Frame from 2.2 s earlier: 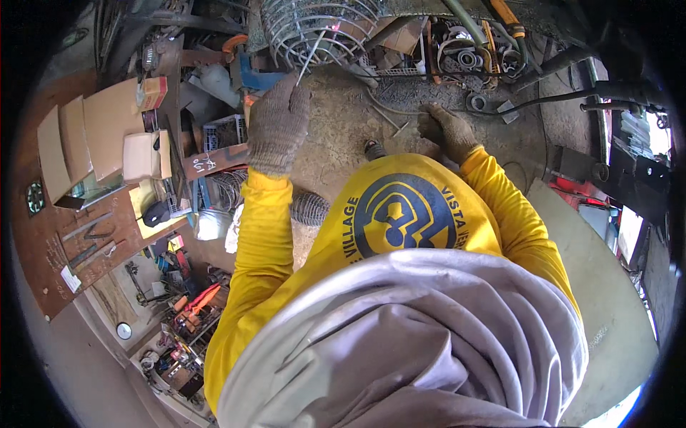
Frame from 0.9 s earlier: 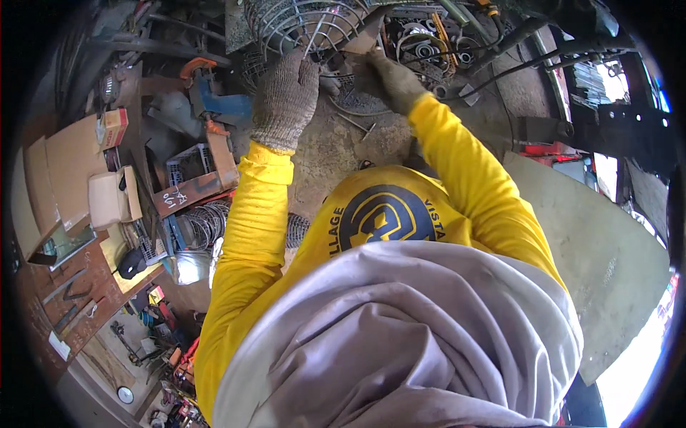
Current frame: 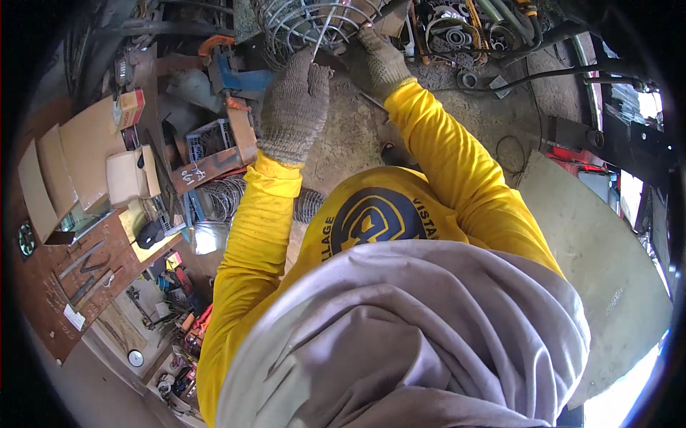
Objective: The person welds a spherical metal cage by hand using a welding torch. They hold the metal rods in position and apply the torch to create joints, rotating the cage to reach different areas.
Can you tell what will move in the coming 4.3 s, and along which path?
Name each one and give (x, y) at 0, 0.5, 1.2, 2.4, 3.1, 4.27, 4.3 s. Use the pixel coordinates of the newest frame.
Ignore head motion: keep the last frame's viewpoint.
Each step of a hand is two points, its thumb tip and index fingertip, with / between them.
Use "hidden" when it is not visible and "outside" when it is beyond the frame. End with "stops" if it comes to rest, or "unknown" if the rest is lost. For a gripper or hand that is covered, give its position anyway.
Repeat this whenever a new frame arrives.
right hand: (368, 25)/(341, 27) (369, 25)/(337, 24) (375, 35)/(341, 36) (605, 50)/(613, 66) (606, 56)/(612, 70) unknown

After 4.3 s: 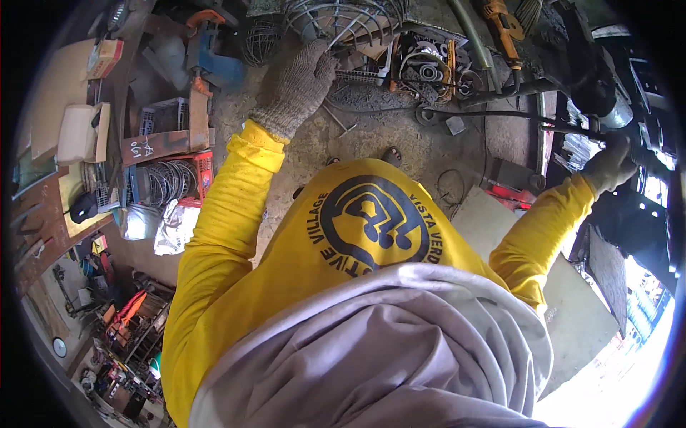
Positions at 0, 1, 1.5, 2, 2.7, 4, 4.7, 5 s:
thin metal rod: (343, 31) (339, 32) (331, 38) (335, 38) hidden (335, 38) stops
welding torch with black cable: (643, 158) (462, 85) (430, 72) (421, 68) hidden (415, 69) (420, 67) (423, 66)
left hand: (333, 59)/(326, 47) (326, 61)/(320, 47) (312, 74)/(316, 58) (323, 68)/(318, 50) (284, 85)/(285, 70) (326, 66)/(321, 48) (299, 81)/(298, 65) (321, 67)/(320, 50)
right hand: (621, 135)/(622, 135) (424, 121)/(424, 108) (395, 108)/(401, 102) (389, 105)/(395, 93) (385, 110)/(385, 102) (384, 107)/(392, 95) (383, 104)/(392, 88) (388, 102)/(398, 87)

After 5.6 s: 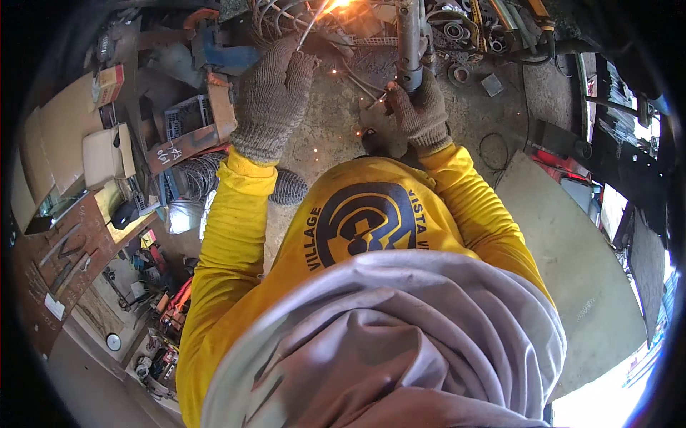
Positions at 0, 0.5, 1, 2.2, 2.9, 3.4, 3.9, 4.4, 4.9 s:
thin metal rod: (312, 25) (313, 25) (314, 25) (314, 27) (320, 21) (318, 23) (321, 20) (317, 23) (276, 28)
welding torch with black cable: (409, 43) (411, 44) (412, 45) (457, 43) hidden hidden hidden (631, 107) (631, 107)
left hand: (308, 62)/(301, 38) (306, 61)/(303, 37) (311, 58)/(303, 39) (312, 60)/(306, 27) (307, 53)/(303, 42) (309, 56)/(306, 42) (310, 63)/(302, 43) (309, 59)/(299, 42) (259, 76)/(259, 65)
right hand: (391, 86)/(400, 70) (388, 90)/(395, 75) (391, 85)/(403, 65) (417, 83)/(426, 66) (664, 159)/(665, 169) unknown

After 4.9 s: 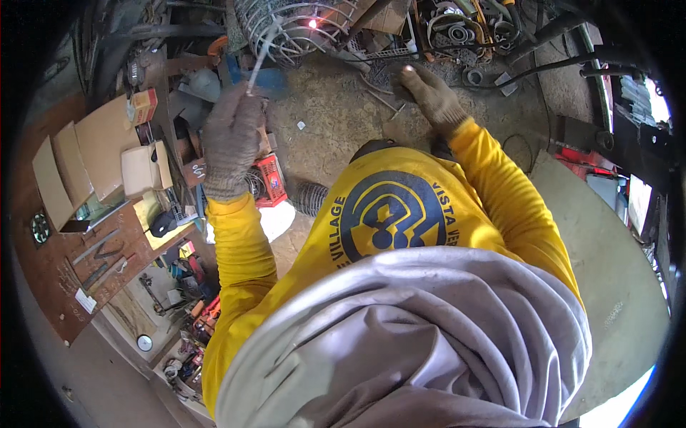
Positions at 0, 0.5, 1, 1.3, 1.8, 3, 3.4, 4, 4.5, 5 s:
thin metal rod: (260, 58) hidden hidden hidden hidden outside outside hidden hidden hidden
spherical metal wire cage: (295, 21) (285, 33) (299, 29) (300, 29) (313, 19) (313, 19) (313, 19) (313, 19) (313, 31) (305, 33)
left hand: (252, 99)/(253, 89) outside outside outside outside outside outside outside outside outside
right hand: (406, 70)/(395, 72) (342, 31)/(343, 30) (340, 43)/(343, 37) (356, 33)/(338, 25) (432, 111)/(423, 108) (477, 141)/(481, 144) (449, 142)/(455, 145) (436, 157)/(446, 160) (336, 59)/(329, 51) (321, 48)/(329, 44)

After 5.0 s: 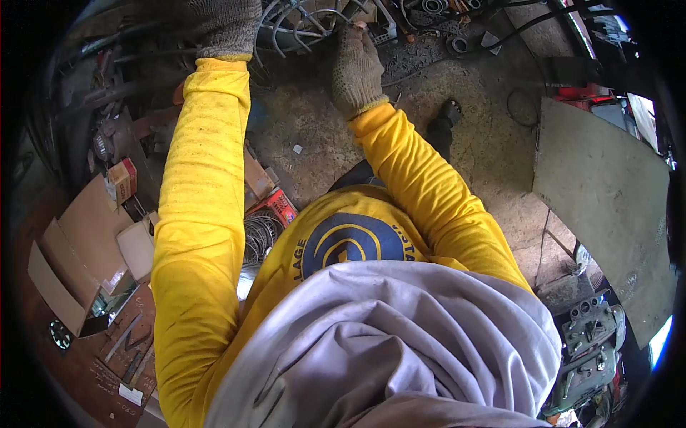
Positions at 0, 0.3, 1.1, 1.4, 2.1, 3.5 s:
thin metal rod: hidden hidden hidden hidden outside (357, 56)
left hand: outside outside outside outside outside (381, 90)/(375, 73)
right hand: (333, 32)/(335, 29) (351, 29)/(350, 24) (347, 26)/outside (343, 33)/outside (386, 78)/(419, 48) (477, 96)/(476, 82)

